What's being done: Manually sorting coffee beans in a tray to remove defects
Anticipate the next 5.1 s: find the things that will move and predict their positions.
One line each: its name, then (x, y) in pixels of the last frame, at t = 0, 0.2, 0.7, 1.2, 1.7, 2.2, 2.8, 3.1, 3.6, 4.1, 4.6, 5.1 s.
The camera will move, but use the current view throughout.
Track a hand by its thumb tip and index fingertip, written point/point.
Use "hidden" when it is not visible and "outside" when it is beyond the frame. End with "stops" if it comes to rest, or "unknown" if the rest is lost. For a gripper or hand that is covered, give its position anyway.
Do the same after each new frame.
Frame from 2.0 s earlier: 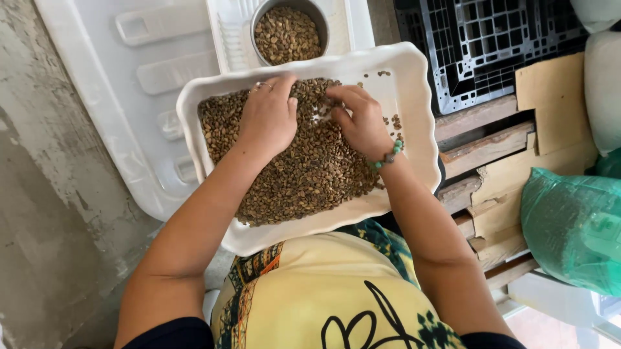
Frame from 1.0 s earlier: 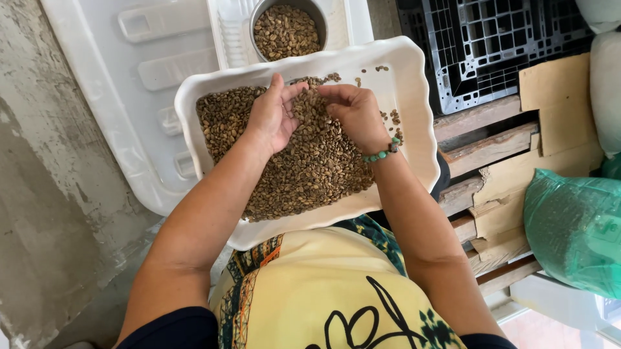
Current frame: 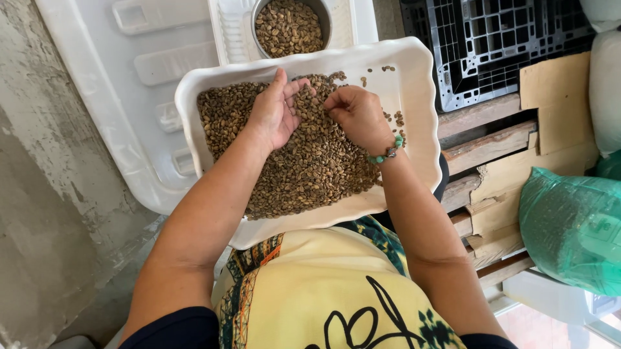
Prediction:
left hand: (277, 69)/(307, 80) (279, 71)/(303, 81) (288, 70)/(311, 77) (295, 74)/(311, 78) (312, 106)/(321, 99) (304, 102)/(312, 95) (299, 99)/(308, 93) (298, 96)/(307, 90) stops
right hand: (333, 112)/(327, 106) (348, 119)/(342, 116) (351, 131)/(344, 126) (352, 127)/(348, 128) (352, 121)/(344, 116) (370, 104)/(351, 102) (339, 118)/(334, 116) (344, 114)/(341, 116) (336, 122)/(338, 122) (364, 107)/(363, 112) (325, 127)/(321, 126) (355, 112)/(352, 114)

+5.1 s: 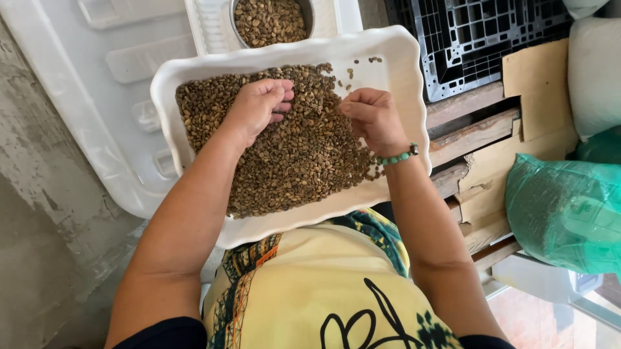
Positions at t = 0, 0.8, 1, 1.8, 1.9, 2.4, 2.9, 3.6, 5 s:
left hand: (282, 89)/(290, 84) (284, 89)/(292, 85) (282, 88)/(292, 84) (282, 89)/(291, 86) (282, 90)/(291, 86) (284, 90)/(292, 87) (283, 92)/(294, 86) (282, 91)/(294, 85) (290, 98)/(295, 89)
right hand: (341, 105)/(338, 108) (329, 112)/(327, 111) (333, 110)/(328, 109) (338, 122)/(338, 127) (338, 135)/(334, 137) (329, 133)/(329, 132) (336, 134)/(339, 136) (354, 127)/(357, 132) (343, 144)/(345, 144)

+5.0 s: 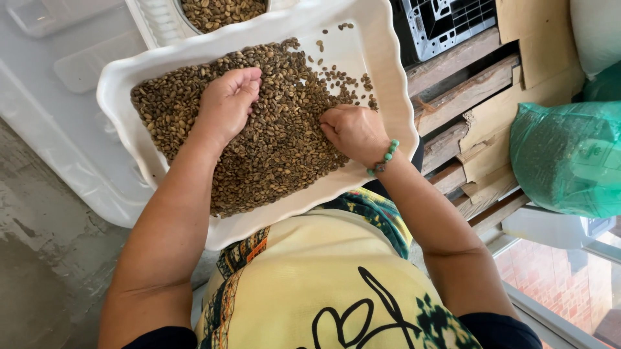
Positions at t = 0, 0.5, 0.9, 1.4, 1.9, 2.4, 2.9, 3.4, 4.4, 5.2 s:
white scalloped tray of coffee beans: (262, 118) (262, 118) (262, 118) (262, 118) (262, 118) (262, 118) (260, 123) (251, 117) (250, 111) (250, 111)
left hand: (256, 85)/(261, 73) (257, 87)/(261, 75) (260, 88)/(262, 75) (260, 87)/(263, 74) (261, 88)/(263, 76) (255, 87)/(255, 71) (264, 87)/(263, 71) (297, 93)/(292, 54) (288, 110)/(280, 67) (287, 119)/(280, 83)
right hand: (324, 125)/(327, 125) (347, 93)/(345, 98) (310, 94)/(302, 94) (311, 96)/(306, 99) (311, 67)/(308, 76) outside (378, 69)/(377, 38) (378, 61)/(383, 27) (320, 104)/(316, 90) (311, 75)/(314, 80)

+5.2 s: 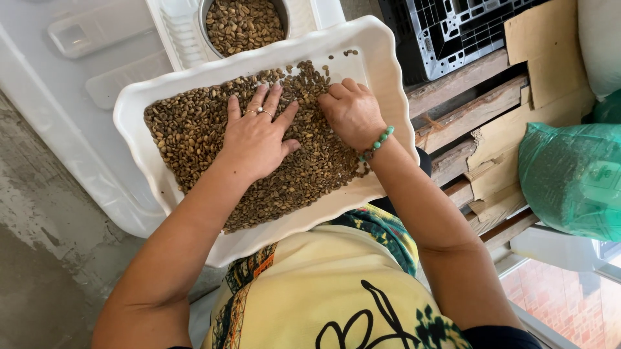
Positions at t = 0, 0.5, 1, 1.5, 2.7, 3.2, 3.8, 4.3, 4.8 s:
left hand: (301, 142)/(295, 108) (301, 127)/(305, 107) (295, 129)/(300, 110) (294, 128)/(301, 108) (298, 126)/(304, 103) (298, 126)/(302, 101) (301, 130)/(304, 103) (302, 139)/(309, 107) (302, 137)/(308, 104)
right hand: (324, 100)/(326, 104) (342, 109)/(346, 108) (341, 131)/(334, 135) (335, 131)/(338, 129) (323, 137)/(318, 126) (345, 163)/(346, 167) (331, 152)/(326, 150) stops

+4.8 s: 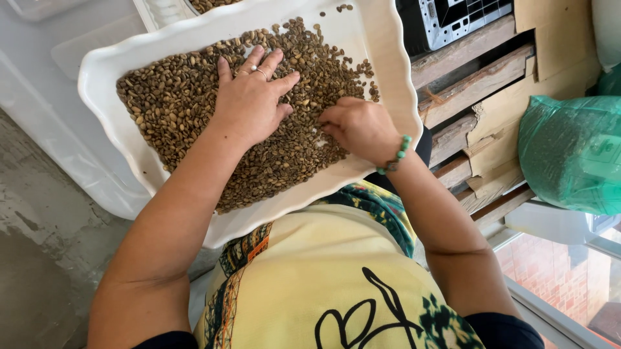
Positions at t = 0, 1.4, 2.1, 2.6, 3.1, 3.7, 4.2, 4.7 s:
white scalloped tray of coffee beans: (253, 106) (255, 111) (259, 117) (259, 117) (261, 116) (257, 116) (252, 109) (250, 113)
left hand: (294, 110)/(300, 74) (339, 112)/(324, 66) (333, 97)/(324, 49) (316, 97)/(287, 53) (332, 118)/(314, 65) (323, 129)/(298, 66) (340, 141)/(327, 82) (329, 135)/(308, 79)
right hand: (324, 122)/(323, 123) (390, 81)/(399, 64) (393, 84)/(402, 65) (393, 83)/(402, 65) (393, 83)/(403, 64) (391, 83)/(400, 64) stops

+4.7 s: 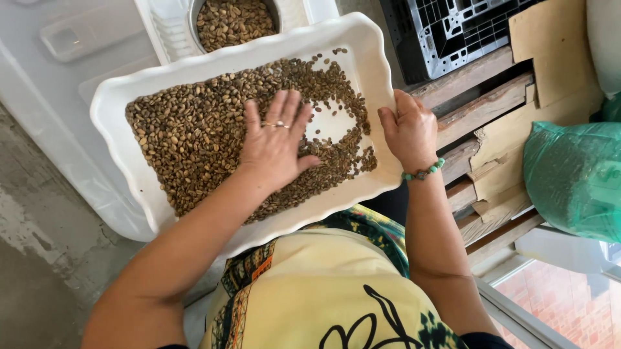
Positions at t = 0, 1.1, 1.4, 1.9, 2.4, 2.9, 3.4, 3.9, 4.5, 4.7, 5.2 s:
left hand: (325, 157)/(306, 104) (340, 140)/(334, 99) (347, 101)/(349, 87) (346, 98)/(339, 98) (335, 101)/(335, 105) (339, 108)/(341, 105) (336, 117)/(339, 115) (346, 144)/(353, 133) (339, 148)/(346, 144) (338, 143)/(341, 140) (349, 139)/(349, 139)
right hand: (384, 110)/(393, 94) (384, 113)/(394, 95) (383, 111)/(393, 94) (382, 111)/(392, 95) (381, 110)/(391, 92) (385, 106)/(395, 104) (383, 106)/(394, 101) (384, 111)/(390, 103) (386, 109)/(394, 110) (386, 109)/(392, 106) (385, 108)/(395, 110)

